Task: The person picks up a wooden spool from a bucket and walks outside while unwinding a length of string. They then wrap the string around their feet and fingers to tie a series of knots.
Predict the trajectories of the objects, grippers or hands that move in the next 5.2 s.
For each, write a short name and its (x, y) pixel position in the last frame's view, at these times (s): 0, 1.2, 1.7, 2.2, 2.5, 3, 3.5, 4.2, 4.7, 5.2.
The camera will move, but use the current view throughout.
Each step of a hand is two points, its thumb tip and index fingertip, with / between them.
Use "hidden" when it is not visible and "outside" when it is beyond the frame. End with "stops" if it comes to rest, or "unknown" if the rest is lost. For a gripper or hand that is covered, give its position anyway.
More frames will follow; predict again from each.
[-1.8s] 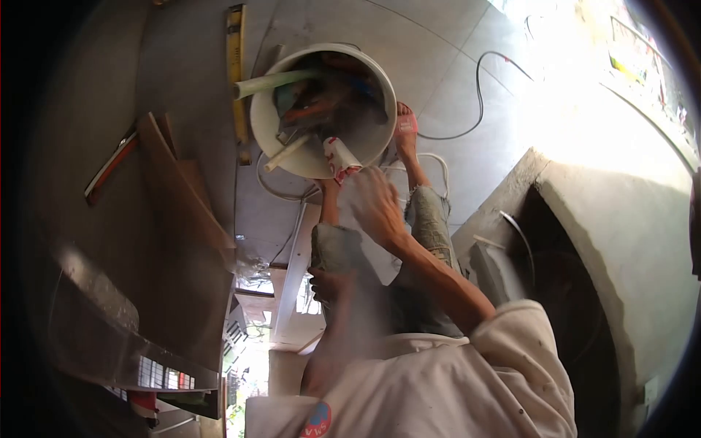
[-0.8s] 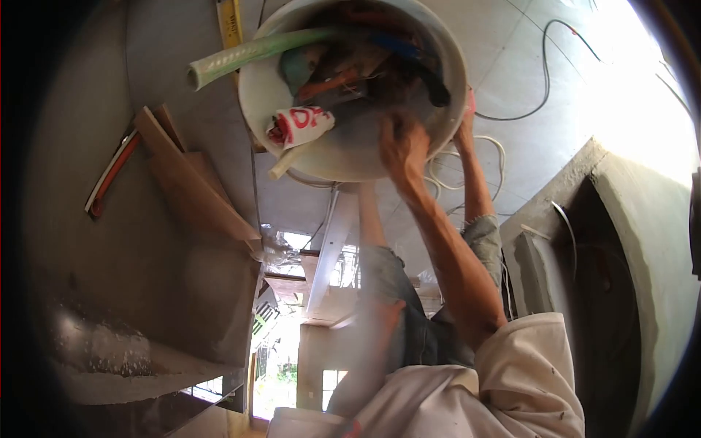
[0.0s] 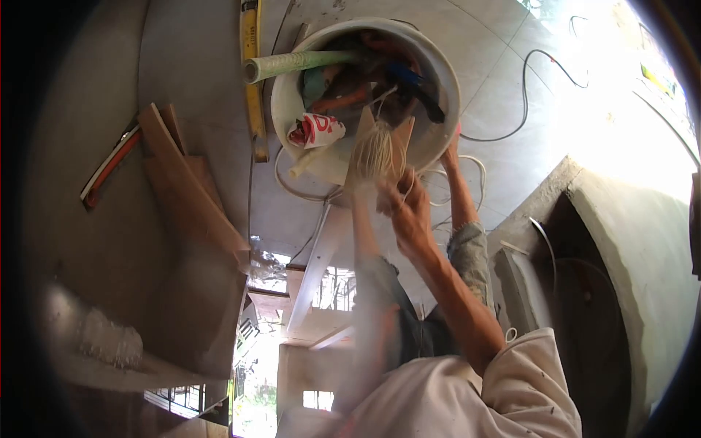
wooden string spool: (378, 153) (534, 323) (550, 281) (642, 334) hidden hidden hidden hidden hidden hidden
left hand: (392, 305)/(363, 299) (540, 330)/(532, 271) (553, 270)/(546, 242) (658, 309)/(641, 289) unknown
right hand: (379, 181)/(386, 183) (572, 329)/(553, 324) (601, 286)/(580, 260) (670, 316)/(661, 309) unknown

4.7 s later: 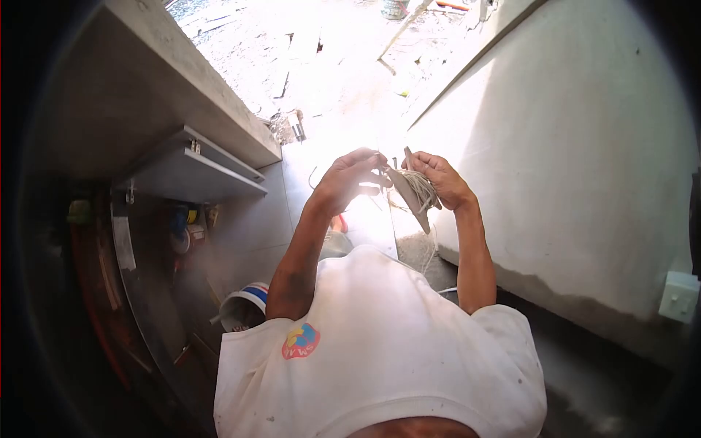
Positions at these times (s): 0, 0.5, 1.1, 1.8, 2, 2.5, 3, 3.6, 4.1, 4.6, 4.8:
wooden string spool: (414, 188) (381, 99) outside outside outside outside outside outside outside outside outside
loose length of white string: hidden hidden (366, 5) outside outside outside outside outside outside outside outside
left hand: (377, 159)/(385, 159) (351, 66)/(354, 68) (360, 16)/(350, 13) outside outside outside outside outside outside outside outside
right hand: (413, 153)/(403, 165) (375, 74)/(373, 86) outside outside outside outside outside outside outside outside outside

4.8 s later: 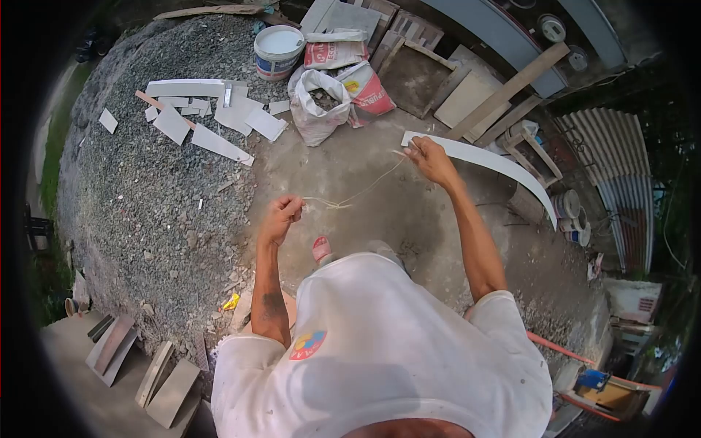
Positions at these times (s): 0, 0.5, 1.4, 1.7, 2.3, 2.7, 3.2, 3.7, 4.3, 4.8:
wooden string spool: (416, 152) (367, 115) (298, 91) (303, 108) (287, 135) (272, 133) (247, 102) (253, 98) (285, 111) (285, 111)
loose length of white string: (348, 201) (315, 140) (288, 102) (272, 129) (276, 118) (268, 78) (255, 62) (231, 46) (268, 22) (263, 58)
left hand: (302, 197)/(306, 203) (296, 170)/(288, 170) (270, 135)/(276, 141) (253, 175)/(260, 176) (261, 156)/(270, 162) (258, 118)/(264, 126) (290, 176)/(296, 184) (279, 265)/(283, 267) (193, 35)/(173, 60) (250, 59)/(248, 67)
right hand: (410, 144)/(418, 152) (358, 55)/(351, 61) (300, 28)/(288, 38) (298, 69)/(299, 73) (300, 94)/(287, 87) (276, 59)/(276, 58) (247, 29)/(256, 27) outside (246, 0)/(243, 5) (281, 52)/(279, 50)

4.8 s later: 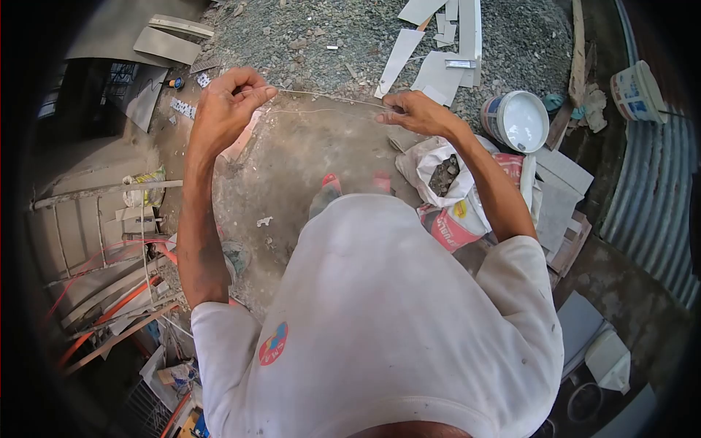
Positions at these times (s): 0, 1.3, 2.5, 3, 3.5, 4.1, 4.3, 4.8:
loose length of white string: (326, 99) (270, 107) (312, 102) (332, 137) (330, 167) (332, 170) (333, 164) (339, 156)
left hand: (270, 90)/(260, 93) (57, 168)/(60, 176) (178, 142)/(177, 149) (327, 158)/(330, 166) (344, 186)/(344, 186) (346, 180)/(347, 182) (350, 172)/(352, 172) (362, 167)/(363, 168)
right hand: (379, 121)/(399, 115) (393, 110)/(392, 121) (345, 120)/(347, 116) (339, 168)/(337, 163) (369, 183)/(371, 183) (352, 175)/(354, 175) (356, 176)/(357, 178) (364, 163)/(363, 166)

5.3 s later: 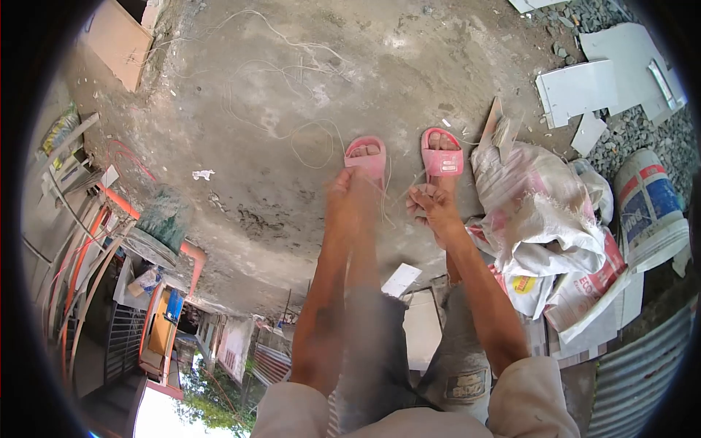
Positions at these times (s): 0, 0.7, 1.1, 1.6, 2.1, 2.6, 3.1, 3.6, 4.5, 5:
loose length of white string: (334, 137) (314, 104) (294, 89) (292, 65) (296, 76) (311, 94) (298, 105) (278, 116) (275, 133) (264, 132)
left hand: (364, 163)/(370, 168) (379, 178)/(380, 183) (296, 149)/(298, 147) (295, 85)/(300, 80) (304, 106)/(308, 104) (314, 106)/(322, 101) (285, 115)/(290, 110) (271, 138)/(278, 133) (268, 157)/(274, 160) (230, 133)/(232, 123)
right hand: (412, 191)/(409, 195) (399, 201)/(404, 209) (436, 179)/(435, 182) (333, 72)/(337, 63) (335, 84)/(341, 81) (336, 127)/(338, 122) (323, 149)/(323, 148) (277, 150)/(281, 152) (273, 163)/(277, 160) (283, 171)/(282, 165)

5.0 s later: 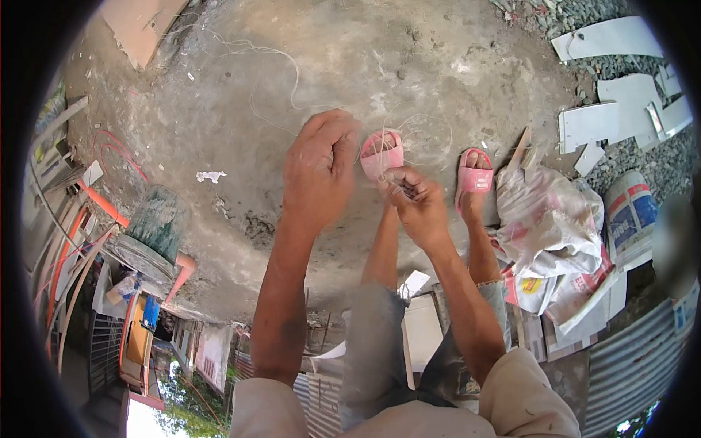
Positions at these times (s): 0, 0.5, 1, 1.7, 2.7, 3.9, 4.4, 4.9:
loose length of white string: (381, 142) (372, 166) (371, 158) (401, 129) (384, 182) (357, 169) (315, 157) (314, 159)
left hand: (357, 137)/(355, 125) (371, 142)/(379, 136) (363, 146)/(368, 140) (378, 169)/(375, 162) (301, 222)/(304, 215) (322, 221)/(325, 218) (302, 153)/(304, 142) (297, 156)/(299, 150)
right hand: (384, 185)/(381, 179) (389, 193)/(384, 182) (392, 207)/(381, 192) (401, 150)/(408, 131) (511, 143)/(499, 138) (350, 146)/(342, 135) (323, 161)/(317, 151) (326, 149)/(325, 153)

